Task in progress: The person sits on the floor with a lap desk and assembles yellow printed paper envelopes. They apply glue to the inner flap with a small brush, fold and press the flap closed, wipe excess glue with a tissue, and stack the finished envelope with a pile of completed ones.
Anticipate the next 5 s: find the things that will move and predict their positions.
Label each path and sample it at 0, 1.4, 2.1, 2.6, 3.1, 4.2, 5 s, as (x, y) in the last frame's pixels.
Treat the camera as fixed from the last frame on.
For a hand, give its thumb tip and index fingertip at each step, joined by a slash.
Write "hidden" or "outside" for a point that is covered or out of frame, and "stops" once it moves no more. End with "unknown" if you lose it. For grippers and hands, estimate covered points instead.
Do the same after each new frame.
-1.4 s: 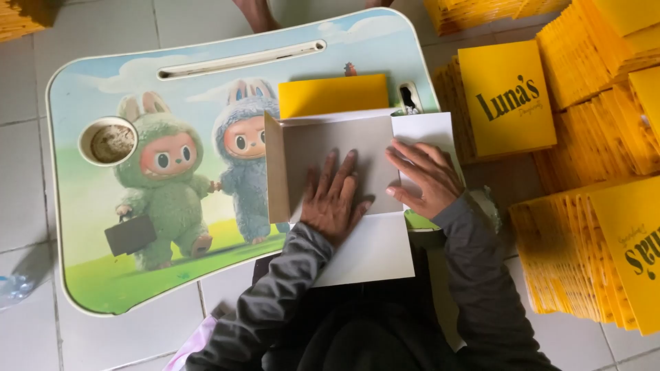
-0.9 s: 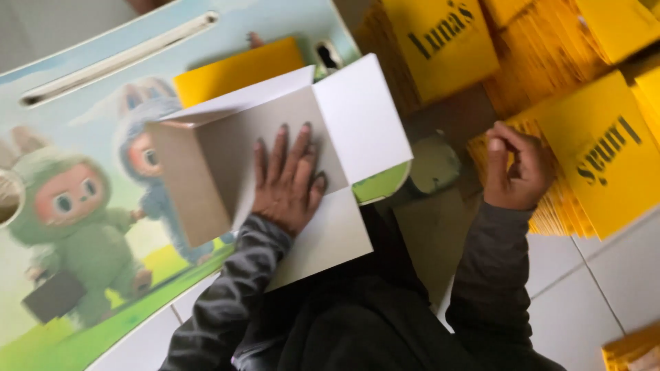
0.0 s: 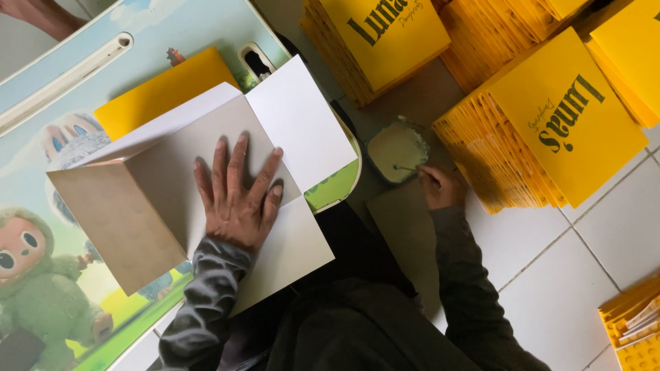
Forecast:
small thin glue brush: (410, 170) (385, 173) (371, 164) (341, 187) (344, 116) (334, 95) (396, 158)
right hand: (424, 172)/(421, 166) (419, 172)/(412, 171) (384, 163)/(382, 163) (350, 183)/(345, 186) (350, 115)/(346, 118) (337, 90)/(331, 93) (396, 155)/(394, 152)

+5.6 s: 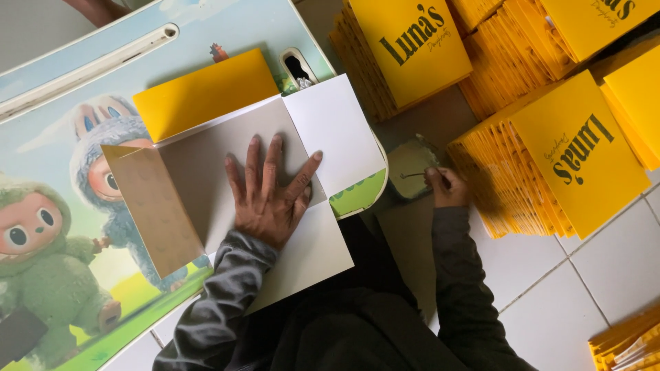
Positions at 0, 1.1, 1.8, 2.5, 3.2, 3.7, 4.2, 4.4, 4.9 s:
small thin glue brush: (419, 174) (347, 76) (365, 70) (347, 183) (438, 192) hidden hidden hidden hidden
left hand: (306, 184)/(322, 155) (308, 188)/(324, 155) (308, 188)/(325, 154) (312, 187)/(324, 153) (313, 186)/(325, 154) (314, 187)/(327, 157) (294, 180)/(288, 145) (224, 172)/(242, 140) (285, 175)/(276, 141)
right hand: (431, 170)/(429, 172) (360, 56)/(360, 60) (375, 53)/(375, 54) (350, 175)/(352, 173) (443, 203)/(445, 192) (422, 222)/(429, 209) (358, 168)/(348, 136) (332, 186)/(311, 151) (355, 207)/(338, 135)

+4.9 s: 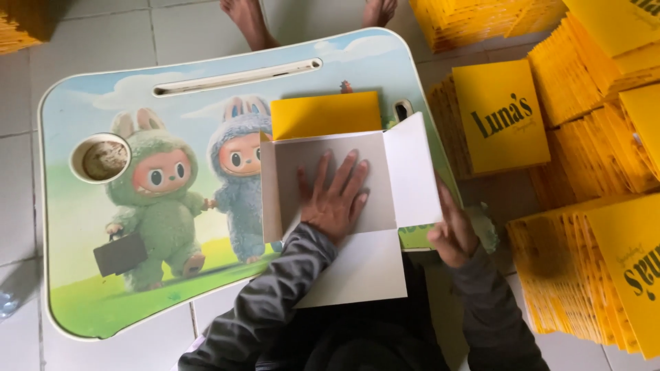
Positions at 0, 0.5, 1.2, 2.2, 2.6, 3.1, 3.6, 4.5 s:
yellow printed paper envelope with white flaps: (333, 185) (339, 187) (337, 186) (366, 204) (368, 198) (366, 200) (368, 199) (364, 207)
small thin glue brush: hidden hidden hidden hidden hidden (469, 233) (475, 231) (339, 165)
left hand: (366, 195)/(367, 164) (368, 201)/(350, 145) (359, 180)/(343, 141) (384, 206)/(382, 176) (385, 211)/(383, 176) (385, 212)/(382, 175) (385, 211)/(379, 176) (382, 229)/(374, 192)
right hand: (434, 233)/(430, 170) (402, 243)/(417, 184) (378, 230)/(372, 196) (464, 283)/(469, 277) (478, 270)/(477, 269) (475, 238)/(475, 234) (484, 237)/(483, 233) (350, 167)/(346, 160)

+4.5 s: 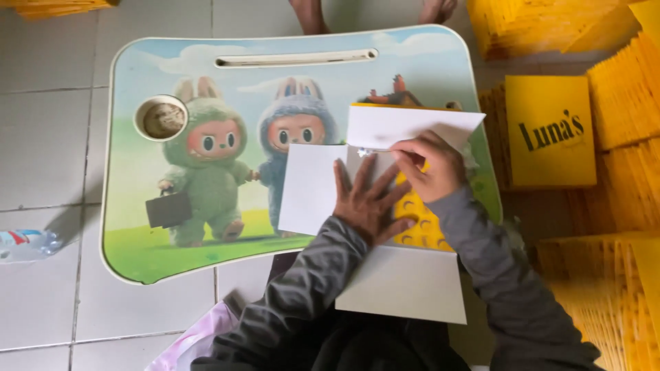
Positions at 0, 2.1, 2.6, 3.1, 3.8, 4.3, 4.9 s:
yellow printed paper envelope with white flaps: (397, 198) (408, 193) (422, 189) (412, 186) (413, 185) (414, 186) (396, 194)
small thin glue brush: (384, 151) (307, 169) (298, 204) (317, 210) (330, 216) (310, 209) (440, 162)
left hand: (413, 222)/(410, 184) (360, 159)/(361, 156) (384, 186)/(393, 171) (381, 180)/(393, 183) (431, 200)/(419, 178) (426, 203)/(436, 188) (417, 214)/(417, 193)
right hand: (393, 155)/(392, 147) (311, 168)/(305, 169) (300, 196)/(299, 202) (313, 200)/(315, 209) (317, 213)/(324, 219) (310, 214)/(319, 216) (444, 168)/(436, 167)

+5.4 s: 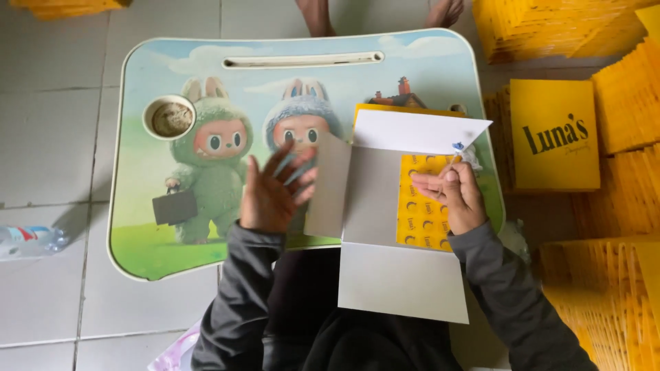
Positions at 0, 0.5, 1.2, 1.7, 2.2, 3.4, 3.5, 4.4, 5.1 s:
yellow printed paper envelope with white flaps: (399, 200) (402, 195) (408, 204) (408, 210) (406, 211) (400, 221) stops
small thin glue brush: (453, 160) (462, 158) (518, 259) (505, 253) (509, 248) (481, 145) (480, 126) (477, 120) (457, 113)
left hand: (252, 156)/(293, 143) (408, 193)/(399, 158) (414, 211)/(415, 174) (417, 203)/(416, 172) (416, 202)/(417, 169) (409, 209)/(417, 174) stops
right hand: (451, 173)/(440, 179) (461, 169)/(447, 172) (521, 259)/(519, 258) (505, 251)/(503, 247) (516, 250)/(516, 248) (489, 148)/(488, 140) (488, 129)/(487, 124) (481, 121)/(480, 116) (463, 113)/(460, 107)

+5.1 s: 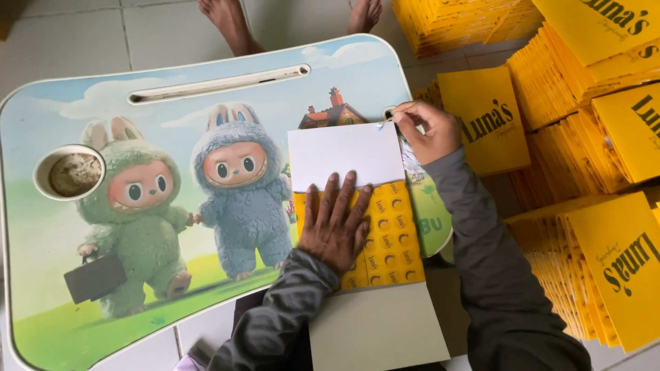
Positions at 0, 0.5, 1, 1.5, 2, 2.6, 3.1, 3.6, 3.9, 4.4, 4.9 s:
small thin glue brush: (394, 118) (404, 118) (336, 120) (496, 143) (463, 226) (464, 230) (486, 176) (364, 116) (313, 113) (379, 115) (304, 126)
right hand: (400, 117)/(396, 112) (408, 118)/(403, 111) (342, 122)/(334, 115) (512, 154)/(515, 142) (466, 227)/(468, 225) (476, 227)/(473, 232) (508, 182)/(506, 176) (372, 109)/(369, 104) (320, 112)/(317, 108) (380, 112)/(377, 106) (309, 126)/(301, 123)

